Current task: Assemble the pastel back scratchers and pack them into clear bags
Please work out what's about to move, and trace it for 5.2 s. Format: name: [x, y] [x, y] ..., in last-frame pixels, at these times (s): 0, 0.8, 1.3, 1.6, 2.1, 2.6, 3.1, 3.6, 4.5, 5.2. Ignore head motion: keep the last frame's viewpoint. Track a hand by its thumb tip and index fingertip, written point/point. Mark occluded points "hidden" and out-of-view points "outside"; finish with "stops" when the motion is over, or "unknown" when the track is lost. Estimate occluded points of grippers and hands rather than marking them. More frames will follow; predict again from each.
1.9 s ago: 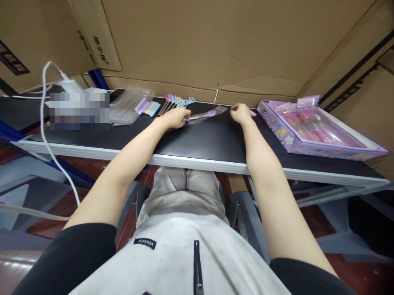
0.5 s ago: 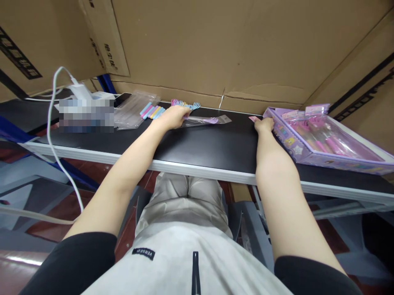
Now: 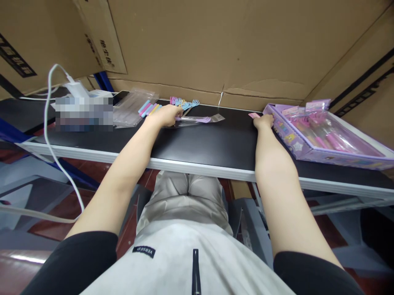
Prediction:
clear bag with purple back scratcher: [191, 120] [190, 121] [190, 121] [191, 121] [182, 121] [182, 122] stops
pink header card: [254, 116] [256, 115] [257, 112] [255, 108] [228, 101] [224, 114] [221, 111] [224, 112] [223, 113] [221, 110]
left hand: [170, 121]/[181, 119] [177, 126]/[187, 118] [179, 126]/[188, 119] [181, 125]/[190, 121] [206, 122]/[210, 118] [215, 125]/[216, 121] [215, 124]/[219, 117] [214, 124]/[222, 116] [213, 125]/[220, 117] [219, 122]/[216, 113]
right hand: [253, 118]/[263, 115] [258, 120]/[263, 114] [261, 115]/[257, 112] [257, 112]/[257, 110] [230, 105]/[233, 104] [225, 116]/[228, 115] [225, 113]/[227, 113] [223, 112]/[227, 111] [218, 111]/[225, 109] [221, 113]/[229, 108]

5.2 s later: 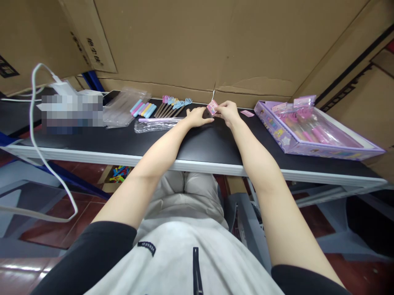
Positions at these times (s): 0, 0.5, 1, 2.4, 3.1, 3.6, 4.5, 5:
left hand: [211, 120]/[208, 111] [210, 121]/[206, 110] [210, 121]/[205, 111] [210, 121]/[208, 111] [209, 119]/[210, 107] [207, 123]/[208, 107] [207, 120]/[207, 106] [208, 121]/[207, 101]
right hand: [212, 111]/[220, 105] [213, 112]/[215, 106] [215, 112]/[219, 106] [213, 110]/[215, 108] [210, 113]/[213, 109] [211, 112]/[213, 109] [210, 103]/[212, 107] [211, 111]/[211, 112]

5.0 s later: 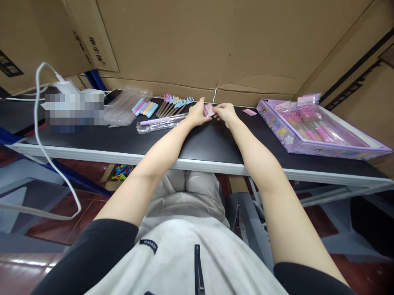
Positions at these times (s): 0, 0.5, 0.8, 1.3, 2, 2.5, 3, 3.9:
clear bag with purple back scratcher: [174, 121] [173, 121] [173, 121] [174, 122] [193, 110] [169, 95] [167, 97] [178, 100]
pink header card: [208, 110] [209, 110] [209, 110] [209, 109] [214, 95] [148, 61] [137, 77] [155, 80]
left hand: [210, 120]/[209, 100] [208, 120]/[209, 109] [208, 120]/[208, 109] [211, 122]/[210, 105] [189, 112]/[187, 105] [171, 87]/[166, 87] [165, 89]/[165, 88] [186, 99]/[184, 96]
right hand: [213, 109]/[213, 110] [212, 108]/[213, 110] [211, 110]/[212, 111] [211, 111]/[213, 110] [214, 100]/[216, 98] [188, 114]/[195, 112] [188, 122]/[190, 121] [192, 109]/[196, 102]

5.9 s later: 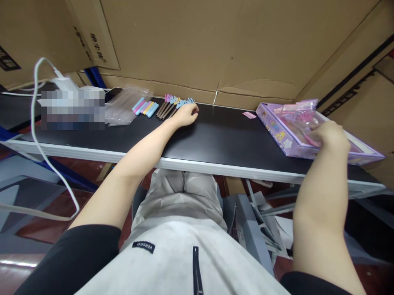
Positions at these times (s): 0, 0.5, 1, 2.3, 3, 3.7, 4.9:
metal scratcher shaft with blue claw: hidden hidden hidden [202, 107] [207, 116] stops
left hand: [195, 118]/[197, 113] [196, 121]/[198, 119] [194, 116]/[196, 116] [187, 106]/[187, 105] [190, 112]/[192, 112] [167, 110]/[163, 99] [175, 106]/[172, 101]

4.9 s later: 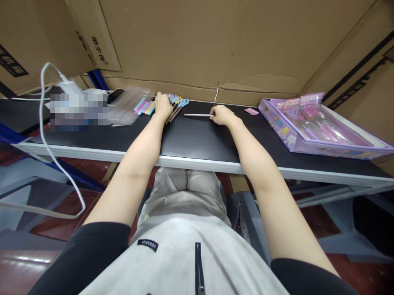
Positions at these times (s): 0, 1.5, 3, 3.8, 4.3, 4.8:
metal scratcher shaft with blue claw: [207, 116] [208, 108] [205, 107] [209, 104] [208, 108] [205, 105]
light blue handle grip: [155, 107] [171, 100] [169, 96] stops
left hand: [176, 105]/[172, 100] [179, 99]/[178, 100] [173, 86]/[166, 94] unknown
right hand: [212, 118]/[208, 117] [208, 112]/[207, 111] [202, 112]/[202, 110] [209, 108]/[206, 108] [203, 110]/[204, 113] [201, 109]/[201, 108]

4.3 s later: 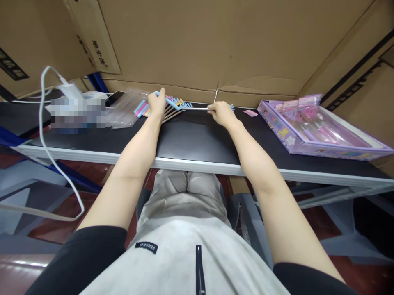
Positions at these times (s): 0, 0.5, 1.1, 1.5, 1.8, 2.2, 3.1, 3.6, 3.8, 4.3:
light blue handle grip: [168, 101] [166, 99] [166, 97] [169, 97] [173, 102] [184, 105] [186, 109] [193, 120] [199, 118] [197, 121]
left hand: [166, 85]/[164, 95] [160, 93]/[156, 99] [161, 89]/[159, 92] [162, 82]/[164, 93] [165, 73]/[175, 91] [179, 77]/[186, 97] [183, 92]/[181, 101] [201, 121]/[195, 124] [200, 121]/[199, 124] [200, 118]/[197, 119]
right hand: [203, 112]/[203, 115] [200, 111]/[200, 109] [203, 107]/[201, 111] [202, 107]/[200, 111] [206, 108]/[204, 112] [203, 108]/[202, 112] [200, 115]/[198, 117] [202, 115]/[201, 114] [205, 111]/[204, 109] [202, 118]/[194, 113]

